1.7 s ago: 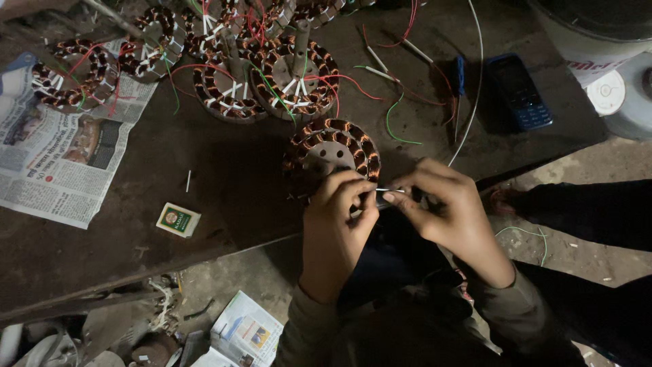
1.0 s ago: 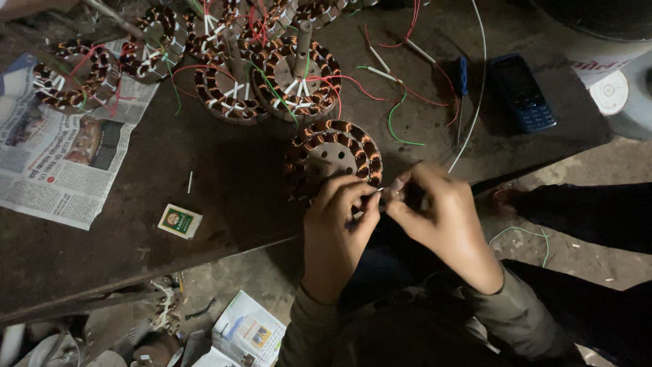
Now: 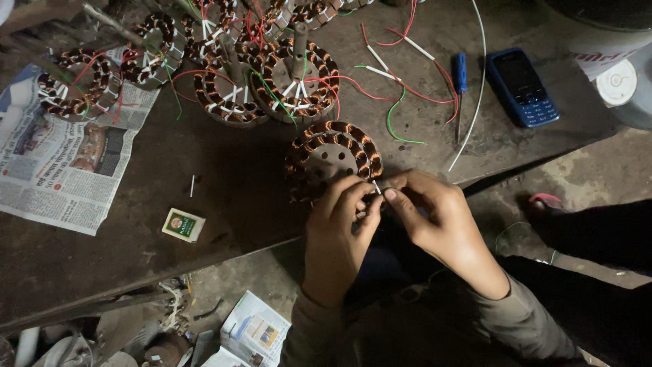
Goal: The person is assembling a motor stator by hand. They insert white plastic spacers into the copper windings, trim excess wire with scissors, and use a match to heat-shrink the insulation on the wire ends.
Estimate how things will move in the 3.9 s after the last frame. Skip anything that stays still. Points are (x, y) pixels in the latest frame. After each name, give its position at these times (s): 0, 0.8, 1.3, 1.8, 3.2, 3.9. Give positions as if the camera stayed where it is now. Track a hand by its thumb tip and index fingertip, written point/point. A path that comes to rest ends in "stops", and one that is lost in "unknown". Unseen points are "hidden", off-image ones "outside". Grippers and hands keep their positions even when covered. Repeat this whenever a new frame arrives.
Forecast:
short white insulation sleeve: (377, 188) (376, 189) (383, 190) (382, 199) (382, 209) hidden
left hand: (379, 203)/(370, 184) (374, 196)/(367, 186) (382, 204)/(380, 192) (375, 212)/(377, 199) (378, 220)/(375, 206) (349, 227)/(350, 211)
right hand: (389, 195)/(390, 190) (391, 194)/(389, 164) (389, 193)/(393, 173) (392, 197)/(402, 180) (387, 204)/(401, 182) (388, 236)/(399, 220)

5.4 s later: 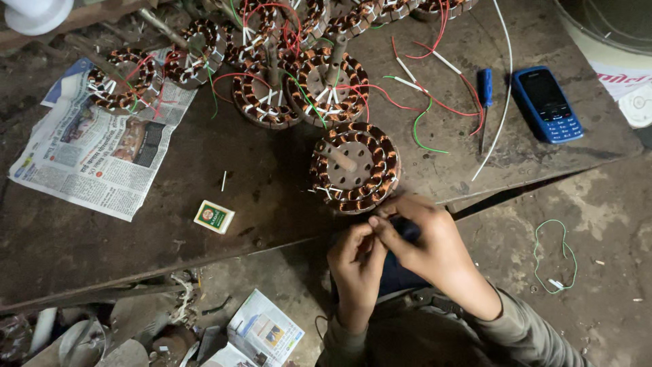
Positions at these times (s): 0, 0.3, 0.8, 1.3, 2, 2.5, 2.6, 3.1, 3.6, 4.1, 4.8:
left hand: (380, 232)/(378, 231) (361, 224)/(358, 205) (388, 206)/(392, 193) (392, 211)/(399, 195) (395, 211)/(396, 197) (397, 208)/(397, 198) (397, 208)/(397, 198) (399, 207)/(396, 182) (398, 202)/(391, 191) (397, 205)/(394, 190) (390, 211)/(394, 201)
right hand: (379, 224)/(385, 215) (380, 222)/(387, 211) (397, 222)/(406, 212) (414, 216)/(423, 212) (410, 213)/(419, 204) (435, 208)/(446, 193) (417, 216)/(430, 201) (418, 211)/(428, 201) (439, 199)/(445, 178) (412, 205)/(422, 193) (406, 220)/(414, 212)

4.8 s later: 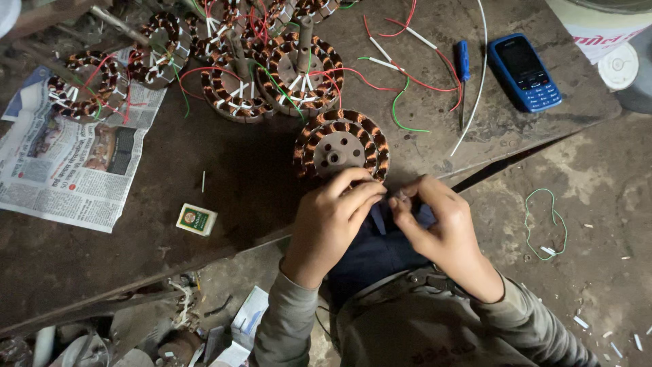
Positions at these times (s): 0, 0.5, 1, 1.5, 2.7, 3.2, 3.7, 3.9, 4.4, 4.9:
right hand: (395, 206)/(402, 197) (400, 207)/(407, 193) (397, 212)/(406, 199) (392, 208)/(401, 197) (395, 218)/(406, 210) (394, 225)/(403, 215) (408, 218)/(414, 198) (398, 212)/(405, 201) (399, 212)/(405, 205) (396, 210)/(406, 211)

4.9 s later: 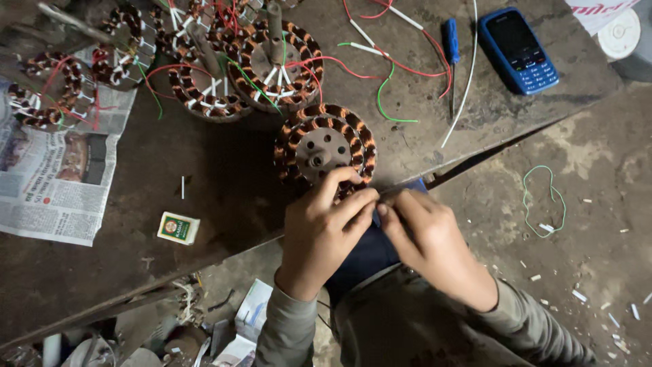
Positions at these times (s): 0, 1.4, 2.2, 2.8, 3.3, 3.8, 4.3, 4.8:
right hand: (386, 207)/(396, 208) (384, 206)/(389, 197) (390, 202)/(392, 199) (385, 202)/(376, 209) (384, 213)/(389, 207) (389, 214)/(392, 206) (387, 213)/(392, 207) (389, 218)/(390, 214)

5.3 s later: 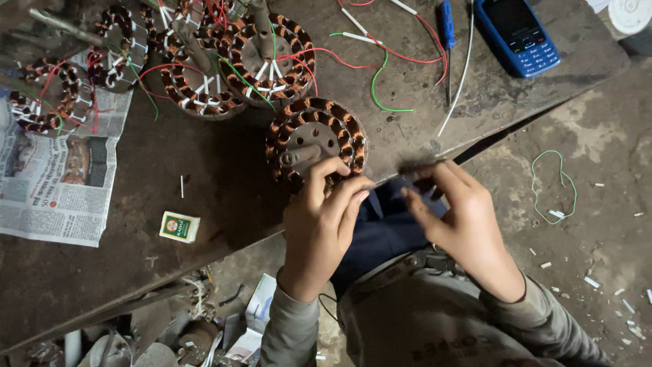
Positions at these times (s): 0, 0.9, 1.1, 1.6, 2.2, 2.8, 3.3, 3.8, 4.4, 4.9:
right hand: (410, 196)/(420, 181) (391, 199)/(386, 200) (387, 203)/(391, 198) (379, 204)/(381, 194) (384, 204)/(388, 200) (385, 202)/(387, 194) (410, 191)/(418, 189) (384, 199)/(392, 190) stops

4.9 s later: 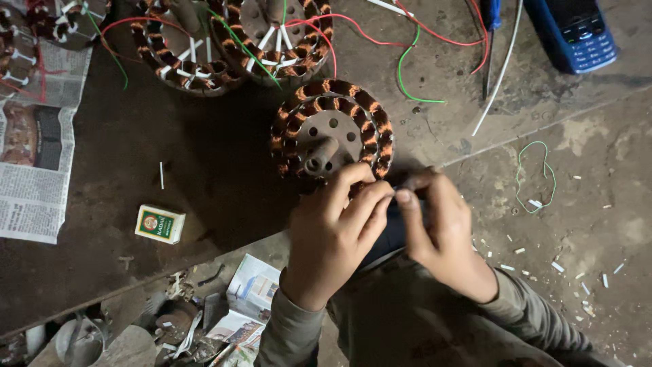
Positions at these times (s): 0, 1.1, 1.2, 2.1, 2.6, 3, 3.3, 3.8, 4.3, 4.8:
green and white matchbox: (159, 224) (159, 224) (159, 224) (159, 224) (159, 224) (159, 224) (159, 224) (146, 212) (323, 277) (386, 314)
left hand: (386, 201)/(386, 188) (389, 205)/(388, 192) (390, 204)/(387, 189) (389, 201)/(388, 190) (388, 201)/(388, 187) (390, 205)/(387, 183) (390, 205)/(386, 180) (173, 219)/(112, 196) (351, 301)/(293, 275) (363, 334)/(335, 306)
right hand: (406, 199)/(412, 193) (402, 203)/(409, 197) (402, 206)/(409, 200) (404, 205)/(412, 196) (404, 213)/(410, 205) (440, 203)/(448, 203) (440, 209)/(451, 199) (452, 199)/(493, 168) (360, 263)/(349, 236) (416, 298)/(402, 269)

